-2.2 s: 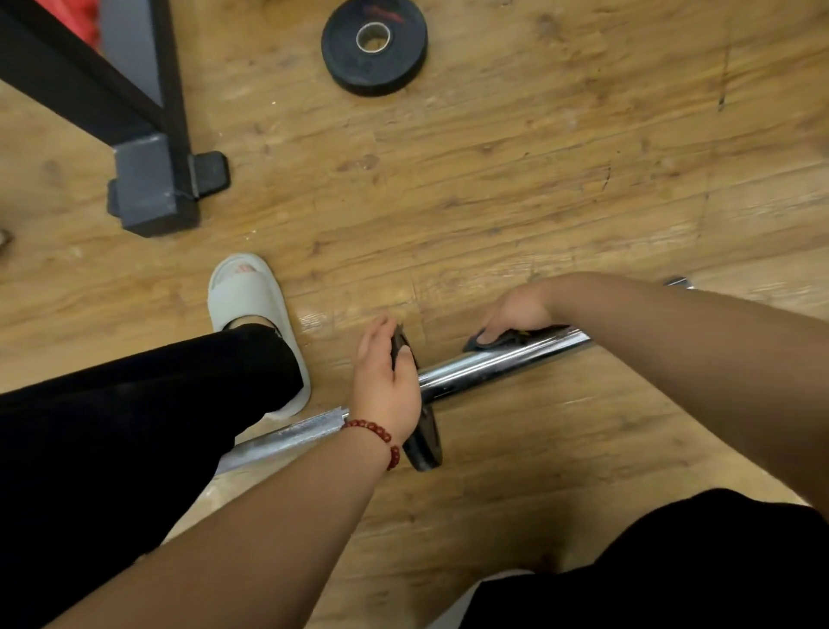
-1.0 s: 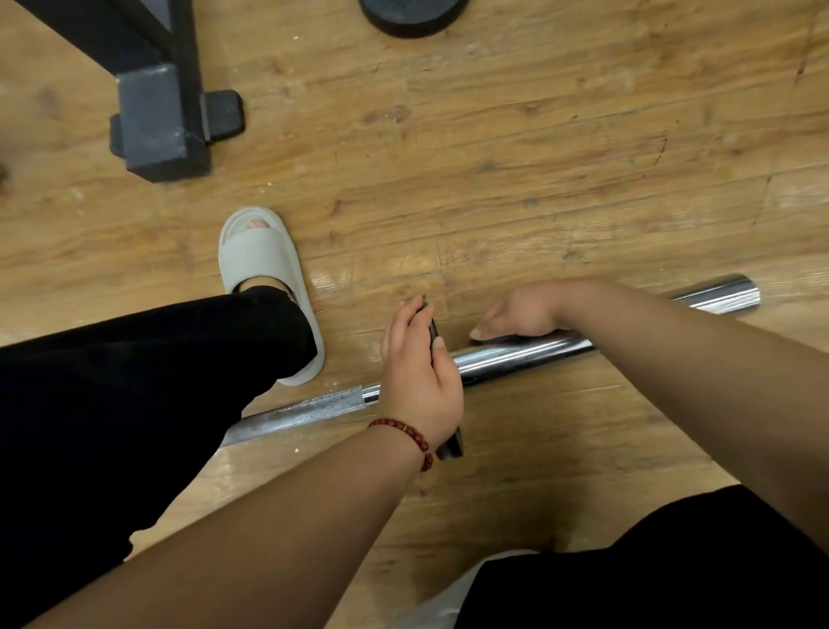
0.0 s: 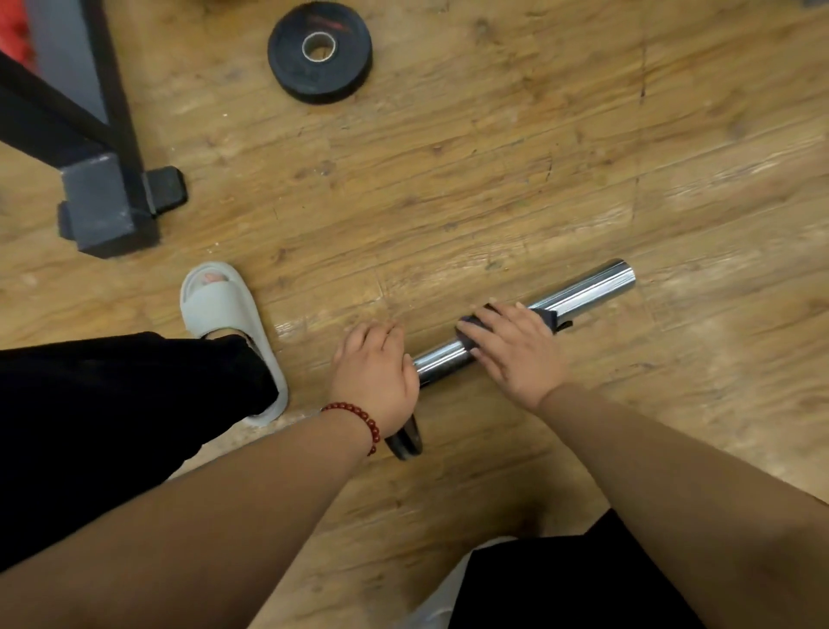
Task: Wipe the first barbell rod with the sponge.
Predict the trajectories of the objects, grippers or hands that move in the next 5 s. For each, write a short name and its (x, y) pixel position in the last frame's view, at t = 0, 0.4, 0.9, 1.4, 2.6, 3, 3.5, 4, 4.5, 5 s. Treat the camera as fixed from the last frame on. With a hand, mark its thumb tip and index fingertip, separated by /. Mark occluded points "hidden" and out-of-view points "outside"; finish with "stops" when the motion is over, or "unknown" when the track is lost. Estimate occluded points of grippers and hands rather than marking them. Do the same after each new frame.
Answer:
dark grey and yellow sponge cloth: (508, 323) (467, 332) (495, 308) (523, 294) (549, 269) (570, 245) (517, 276) (506, 286) (532, 272) (467, 307)
left hand: (405, 350)/(399, 320) (387, 323)/(388, 300) (374, 313)/(385, 295) (412, 316)/(399, 323) (496, 288)/(510, 251) (493, 278)/(503, 247) (492, 279)/(503, 246) (490, 277)/(502, 247) (493, 276)/(504, 248) (474, 285)/(495, 254)
right hand: (477, 343)/(468, 319) (446, 359)/(429, 328) (466, 327)/(461, 296) (497, 304)/(513, 274) (575, 253)/(579, 247) (586, 236)/(612, 231) (539, 263)/(558, 256) (542, 262)/(511, 254) (560, 254)/(570, 251) (504, 287)/(494, 277)

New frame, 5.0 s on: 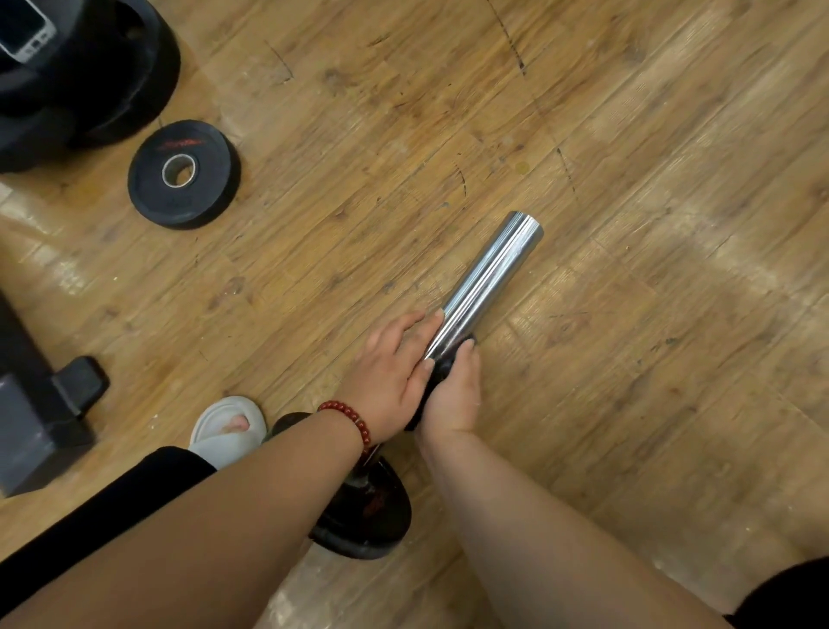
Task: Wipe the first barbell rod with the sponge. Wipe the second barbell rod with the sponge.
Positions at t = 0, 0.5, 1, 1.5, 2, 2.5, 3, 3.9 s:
dark grey and yellow sponge cloth: (438, 376) (475, 355) (786, 628) hidden hidden hidden hidden hidden
right hand: (466, 338)/(453, 327) (457, 359)/(475, 320) outside/(805, 516) unknown

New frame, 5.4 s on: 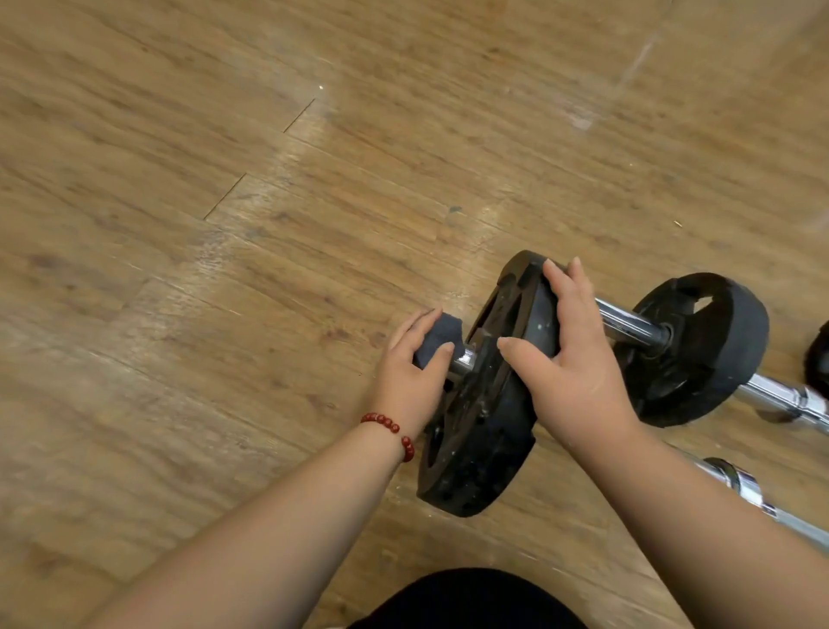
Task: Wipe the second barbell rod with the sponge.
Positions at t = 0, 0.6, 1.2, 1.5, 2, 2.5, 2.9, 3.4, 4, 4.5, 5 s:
dark grey and yellow sponge cloth: (440, 340) (449, 337) (440, 338) (429, 344) (423, 350) (423, 335) (430, 338) (456, 328) (447, 345) (503, 336) (680, 380)
left hand: (448, 344)/(441, 307) (464, 336)/(469, 323) (458, 338)/(466, 331) (428, 323)/(427, 323) (436, 344)/(414, 319) (446, 321)/(422, 314) (456, 334)/(439, 309) (467, 323)/(471, 322) (463, 359)/(463, 339) (525, 355)/(526, 312) (706, 404)/(705, 356)
right hand: (502, 337)/(548, 257) (494, 343)/(538, 259) (494, 356)/(539, 268) (489, 366)/(533, 279) (498, 346)/(534, 265) (500, 338)/(532, 260) (499, 339)/(531, 264) (498, 342)/(530, 263) (501, 341)/(534, 272) (555, 367)/(578, 290) (661, 435)/(636, 393)

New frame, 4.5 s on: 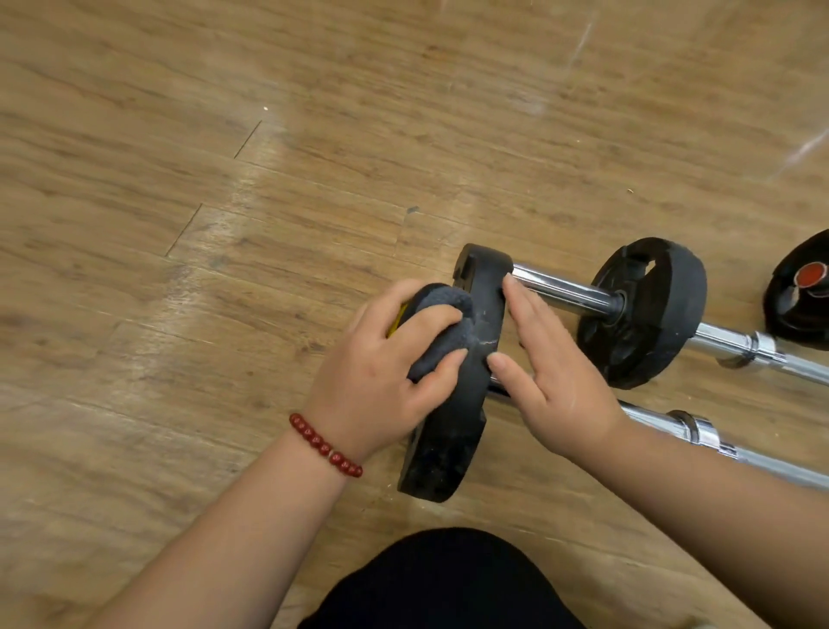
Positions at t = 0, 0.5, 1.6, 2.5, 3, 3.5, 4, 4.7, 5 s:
dark grey and yellow sponge cloth: (437, 329) (608, 344) (589, 374) (544, 350) (541, 380) (544, 385) (555, 383) (555, 405) (572, 399)
left hand: (458, 344)/(454, 305) (631, 363)/(629, 319) (613, 388)/(597, 372) (546, 332)/(534, 287) (529, 327)/(515, 258) (529, 332)/(511, 273) (536, 318)/(526, 245) (518, 326)/(518, 253) (514, 324)/(513, 257)
right hand: (488, 350)/(503, 276) (607, 397)/(589, 361) (604, 398)/(600, 386) (552, 359)/(559, 357) (566, 413)/(537, 363) (567, 421)/(530, 382) (548, 377)/(533, 352) (521, 385)/(498, 347) (526, 380)/(502, 360)

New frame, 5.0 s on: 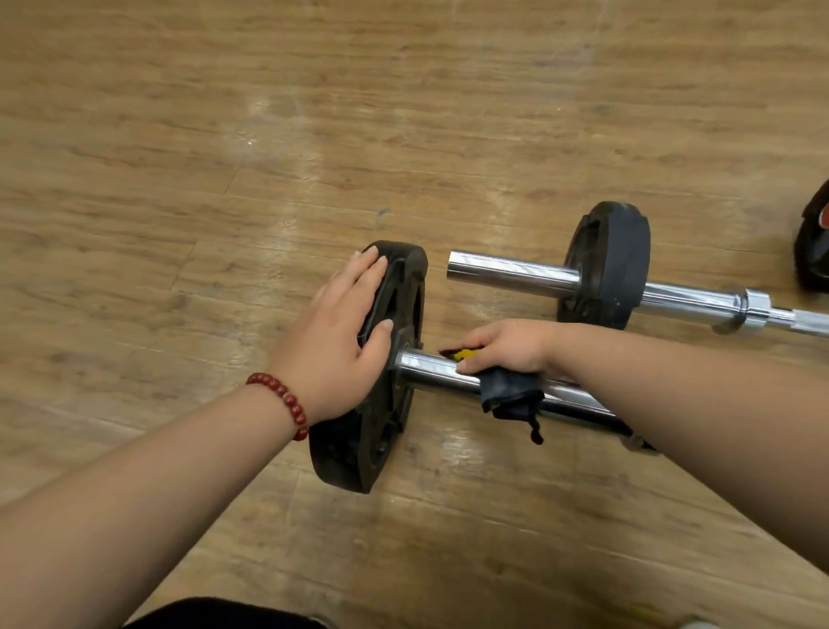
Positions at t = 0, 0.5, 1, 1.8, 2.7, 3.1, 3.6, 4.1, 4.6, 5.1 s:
dark grey and yellow sponge cloth: (505, 384) (474, 389) (477, 412) (447, 362) (447, 358) (469, 366) (538, 416) (612, 444) (647, 458) (668, 436)
left hand: (389, 316)/(385, 249) (390, 372)/(373, 297) (385, 351)/(368, 278) (383, 345)/(362, 266) (387, 307)/(376, 240) (387, 317)/(376, 246) (406, 346)/(382, 262) (390, 389)/(367, 306) (418, 370)/(397, 302) (560, 406)/(549, 361)
right hand: (452, 369)/(436, 350) (430, 383)/(419, 380) (422, 386)/(426, 395) (463, 399)/(429, 361) (475, 381)/(429, 357) (481, 390)/(443, 343) (503, 397)/(499, 392) (566, 421)/(600, 431) (641, 453)/(628, 421) (650, 423)/(630, 361)

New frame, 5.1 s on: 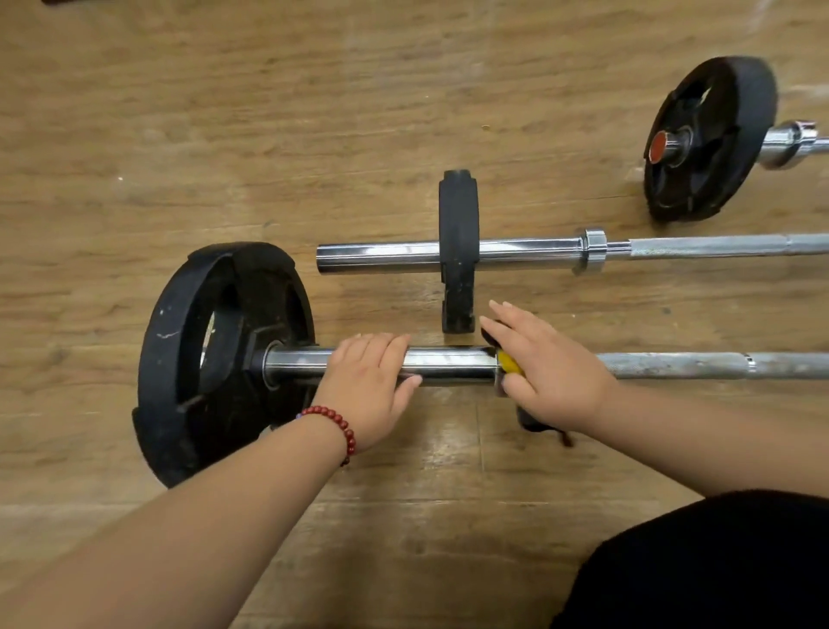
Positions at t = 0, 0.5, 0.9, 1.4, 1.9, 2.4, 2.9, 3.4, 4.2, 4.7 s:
dark grey and yellow sponge cloth: (518, 376) (514, 382) (551, 402) (569, 405) (565, 422) (563, 395) (561, 388) (627, 397) (643, 390) (662, 404)
left hand: (419, 372)/(410, 332) (419, 361)/(411, 330) (430, 382)/(419, 361) (434, 400)/(416, 378) (432, 394)/(419, 371) (447, 389)/(437, 348) (451, 374)/(438, 331) (457, 381)/(439, 338) (553, 367)/(548, 320) (558, 379)/(536, 312)
right hand: (497, 368)/(480, 315) (496, 331)/(491, 303) (525, 374)/(497, 340) (540, 370)/(513, 361) (532, 365)/(528, 371) (574, 412)/(558, 353) (573, 382)/(552, 339) (645, 378)/(633, 339) (675, 367)/(669, 334) (685, 369)/(674, 347)

